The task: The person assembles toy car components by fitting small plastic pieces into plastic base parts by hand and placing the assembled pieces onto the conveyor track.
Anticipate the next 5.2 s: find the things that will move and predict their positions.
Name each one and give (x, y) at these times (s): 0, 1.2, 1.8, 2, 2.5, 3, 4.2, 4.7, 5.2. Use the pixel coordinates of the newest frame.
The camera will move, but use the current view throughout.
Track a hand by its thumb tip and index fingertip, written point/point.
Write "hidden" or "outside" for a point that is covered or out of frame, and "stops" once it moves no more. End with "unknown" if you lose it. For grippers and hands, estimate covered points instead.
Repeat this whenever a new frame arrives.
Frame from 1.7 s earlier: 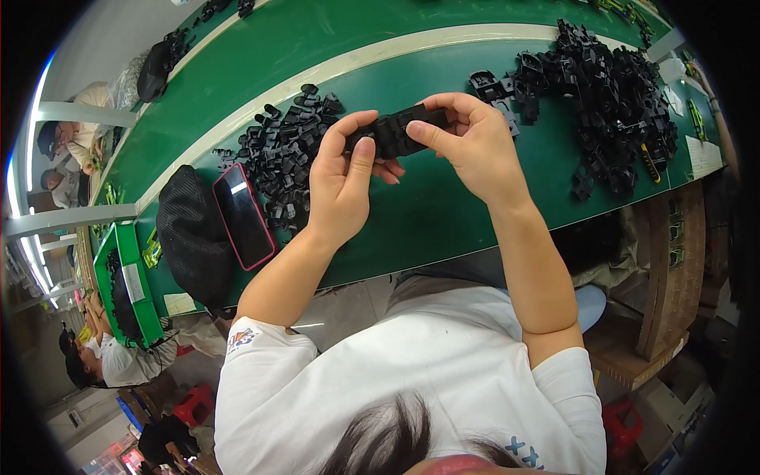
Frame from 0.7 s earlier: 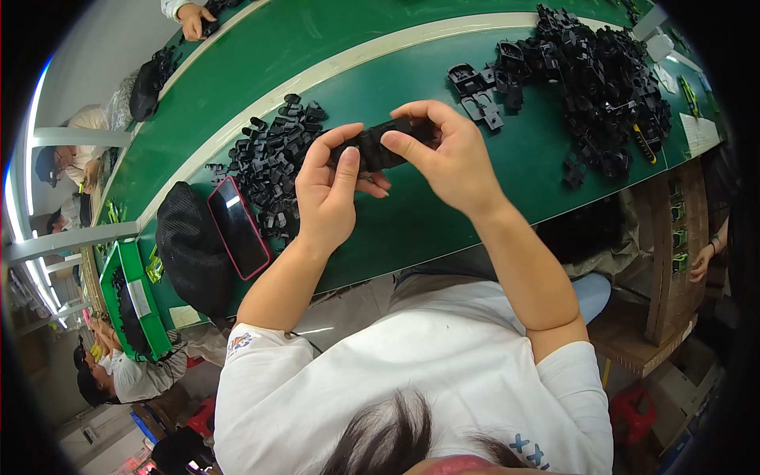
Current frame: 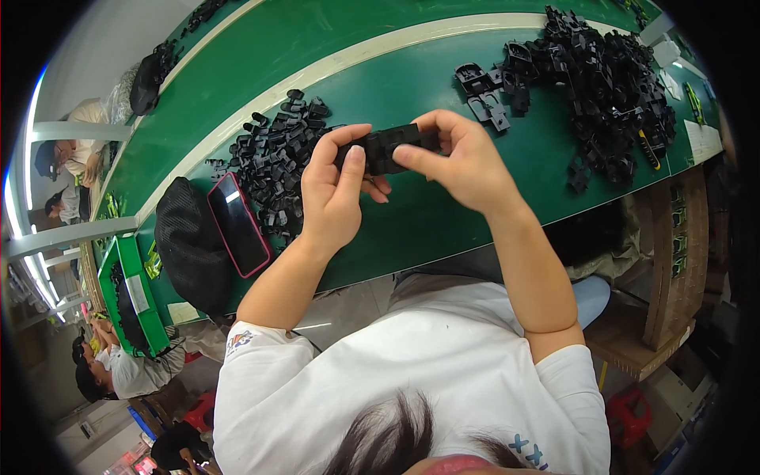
black plastic car base: (387, 150) (236, 21) hidden hidden hidden hidden hidden hidden hidden
black plastic car base: (482, 95) (482, 95) (482, 95) (482, 108) (276, 55) (320, 103) (385, 137) (389, 137) (403, 143)
small black plastic seat piece: hidden hidden hidden hidden hidden (410, 137) (390, 135) (388, 137) (400, 144)
left hand: (355, 149)/(364, 129) (244, 24)/(223, 33) (381, 26)/(405, 12) (438, 110)/(473, 101) (280, 70)/(259, 54) (304, 109)/(303, 84) (377, 149)/(376, 114) (377, 149)/(378, 115) (389, 158)/(389, 125)
right hand: (400, 144)/(408, 134) (416, 159)/(425, 155) (418, 155)/(426, 157) (415, 157)/(422, 156) (344, 142)/(330, 128) (412, 144)/(405, 122) (423, 127)/(431, 113) (433, 137)/(444, 114) (430, 146)/(434, 144)

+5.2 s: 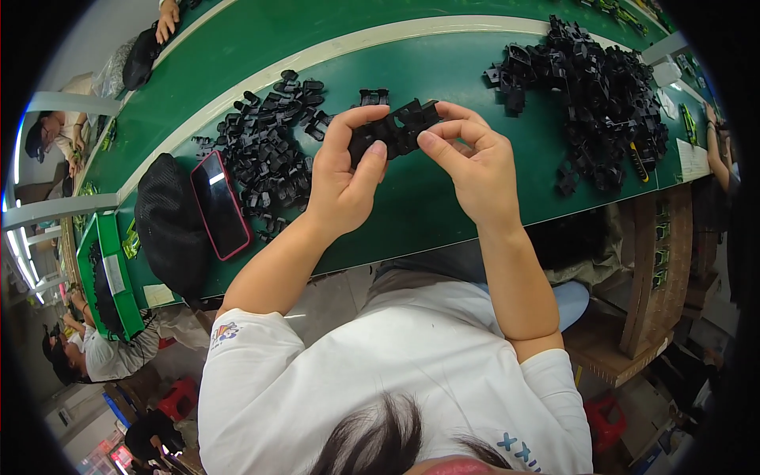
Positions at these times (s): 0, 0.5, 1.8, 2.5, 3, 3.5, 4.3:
black plastic car base: hidden hidden (504, 85) (504, 85) (509, 86) (340, 13) (321, 84)
small black plastic seat piece: hidden hidden hidden hidden hidden (373, 99) (415, 112)
left hand: (379, 146)/(382, 113) (398, 160)/(386, 121) (380, 146)/(366, 93) outside (475, 54)/(512, 65) (345, 31)/(332, 7) (276, 80)/(290, 65)
right hand: (421, 138)/(426, 136) (416, 145)/(435, 112) (432, 128)/(434, 95) (428, 143)/(434, 143) (419, 140)/(424, 141) (401, 120)/(393, 106) (423, 116)/(416, 107)

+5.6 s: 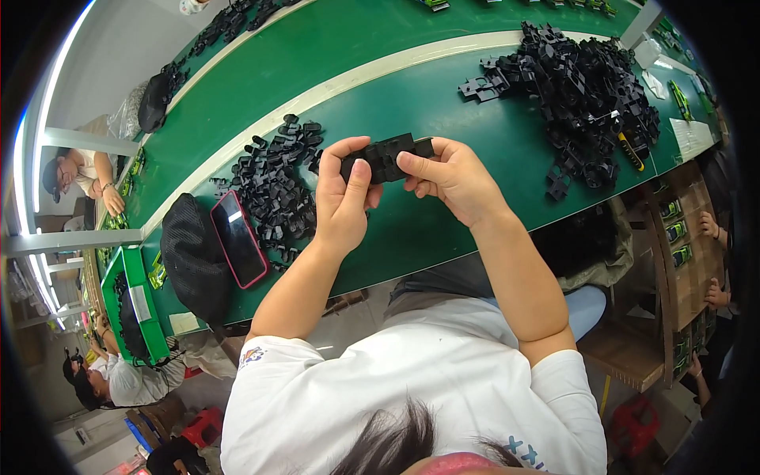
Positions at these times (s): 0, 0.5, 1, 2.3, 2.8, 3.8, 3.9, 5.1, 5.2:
black plastic car base: (386, 159) (383, 161) (393, 163) (247, 7) hidden hidden hidden hidden hidden
pile of small black plastic pieces: (278, 180) (278, 180) (278, 180) (278, 180) (278, 180) (278, 180) (278, 180) (299, 192) (299, 193)
left hand: (361, 160)/(362, 140) (364, 164)/(363, 144) (398, 185)/(375, 142) (250, 5)/outside (526, 137)/(534, 136) (495, 165)/(510, 159) (464, 170)/(479, 163) (356, 241)/(291, 202) (356, 241)/(291, 202)
right hand: (398, 154)/(403, 147) (398, 157)/(405, 147) (411, 153)/(415, 145) (432, 148)/(440, 153) (630, 292)/(623, 288) (632, 278)/(627, 261) (632, 279)/(626, 266) (242, 180)/(237, 166) (246, 182)/(242, 168)

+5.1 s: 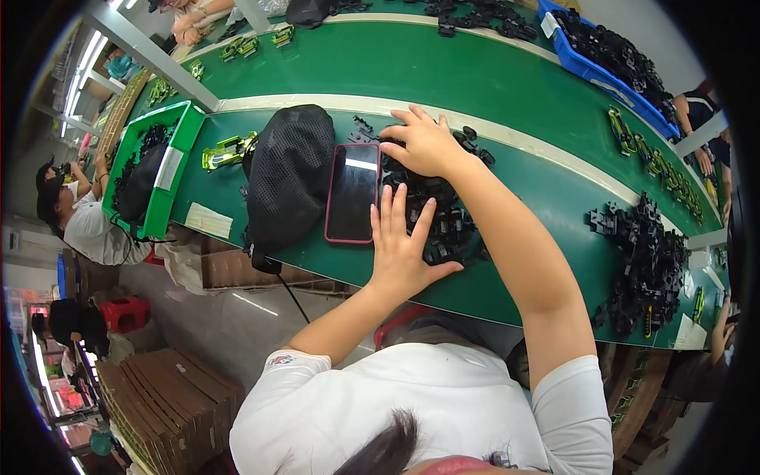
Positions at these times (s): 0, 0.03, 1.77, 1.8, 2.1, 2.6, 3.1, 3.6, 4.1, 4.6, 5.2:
black plastic car base: (597, 315) (597, 315) (597, 315) (597, 315) (597, 315) (597, 315) (597, 315) (596, 314) (588, 292) (566, 227) (526, 181)
pile of small black plastic pieces: (437, 196) (436, 196) (471, 206) (471, 206) (471, 206) (471, 206) (491, 199) (471, 196) stops
left hand: (450, 266)/(431, 200) (450, 266)/(431, 200) (438, 248)/(432, 234) (431, 268)/(425, 258) (441, 331)/(441, 326) (476, 377)/(482, 366) (466, 249)/(462, 182) (534, 240)/(540, 196) (530, 239)/(535, 233) (536, 216)/(545, 218) (511, 167)/(512, 162)
right hand: (386, 143)/(388, 127) (387, 147)/(389, 133) (454, 283)/(469, 244) (457, 281)/(473, 243) (468, 271)/(488, 236) (473, 258)/(488, 236) (499, 260)/(513, 247) (588, 315)/(603, 310) (579, 300)/(596, 297) (562, 253)/(569, 228) (555, 213)/(559, 206)

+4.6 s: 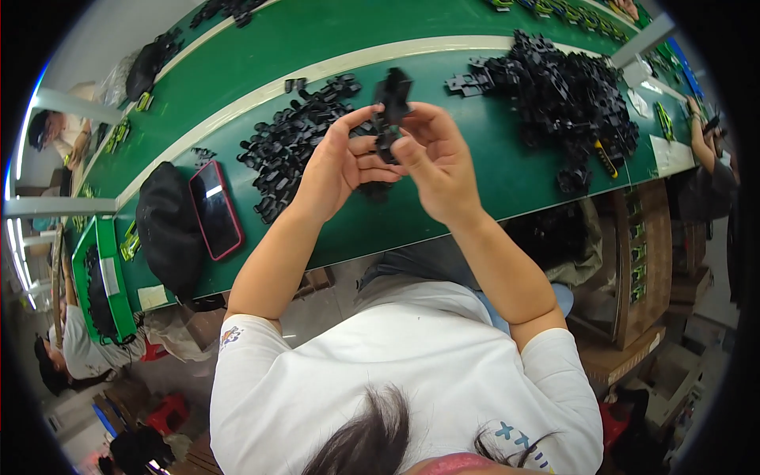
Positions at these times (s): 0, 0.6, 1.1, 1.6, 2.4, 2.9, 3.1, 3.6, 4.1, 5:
black plastic car base: (391, 113) (334, 100) (355, 127) (364, 133) (361, 131) (335, 84) (231, 21) (210, 31) hidden hidden
black plastic car base: (468, 84) (468, 84) (468, 84) (468, 84) (468, 84) (468, 84) (468, 84) (468, 84) (468, 84) (402, 70)
small black plastic seat piece: hidden (395, 97) (358, 128) (363, 135) (361, 133) hidden hidden hidden hidden hidden
left hand: (347, 126)/(378, 118) (306, 100)/(313, 93) (344, 124)/(335, 111) (346, 132)/(343, 123) (351, 131)/(343, 118) (338, 110)/(313, 84) (237, 30)/(218, 30) (210, 35)/(183, 43) (225, 29)/(192, 25) (386, 73)/(382, 64)
right hand: (394, 142)/(395, 112) (402, 105)/(402, 96) (367, 132)/(375, 130) (370, 131)/(380, 117) (372, 134)/(378, 119) (411, 108)/(426, 90) (409, 152)/(420, 135) (427, 153)/(435, 153) (423, 145)/(431, 149) (420, 135)/(423, 134)

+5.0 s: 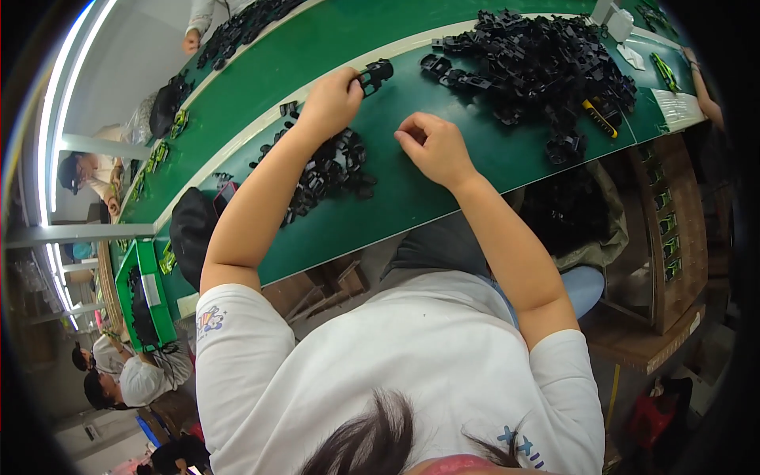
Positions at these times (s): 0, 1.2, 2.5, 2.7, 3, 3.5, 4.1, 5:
black plastic car base: (369, 78) (299, 115) (354, 151) (365, 156) (365, 144) (371, 149) (377, 146) (210, 66)
small black plastic seat piece: hidden (395, 174) (357, 152) (366, 156) (371, 144) (380, 151) hidden hidden
left hand: (359, 84)/(356, 77) (276, 107)/(285, 107) (354, 128)/(364, 131) (351, 129)/(366, 137) (351, 127)/(362, 130) (361, 141)/(363, 135) (383, 156)/(367, 128) (215, 73)/(204, 83)
right hand: (399, 134)/(403, 132) (384, 181)/(397, 158) (379, 168)/(347, 133) (374, 177)/(356, 130) (387, 145)/(402, 110) (392, 148)/(402, 136) (399, 149)/(409, 135) (393, 135)/(401, 129)

